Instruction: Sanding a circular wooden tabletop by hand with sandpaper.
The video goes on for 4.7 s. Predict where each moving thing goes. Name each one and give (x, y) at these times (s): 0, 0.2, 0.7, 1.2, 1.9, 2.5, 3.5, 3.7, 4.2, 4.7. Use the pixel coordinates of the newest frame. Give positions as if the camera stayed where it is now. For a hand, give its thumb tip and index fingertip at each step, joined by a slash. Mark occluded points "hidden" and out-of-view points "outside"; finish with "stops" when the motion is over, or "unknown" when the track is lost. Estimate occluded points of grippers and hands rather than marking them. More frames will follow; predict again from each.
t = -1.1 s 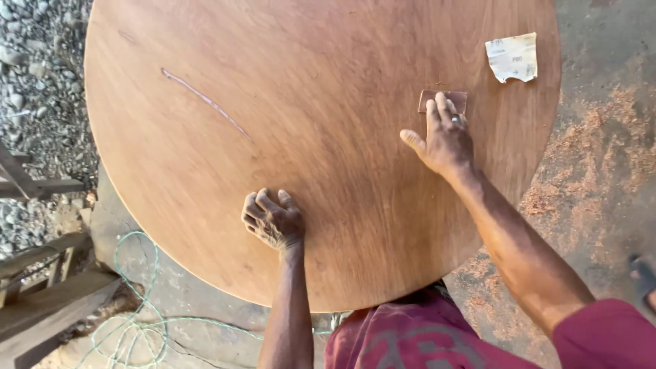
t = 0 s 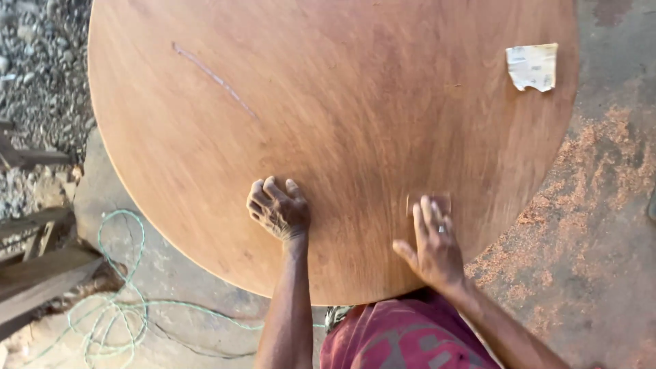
small brown folded sandpaper: (428, 206) (443, 144) (468, 147) (457, 166) (412, 179) (384, 157) (407, 66) (415, 59) (432, 23) (443, 218)
right hand: (396, 238)/(421, 198) (407, 181)/(437, 144) (430, 186)/(457, 149) (428, 203)/(450, 168) (382, 217)/(403, 179) (357, 190)/(378, 154) (367, 109)/(398, 63) (376, 102)/(408, 56) (395, 65)/(425, 20) (409, 257)/(433, 220)

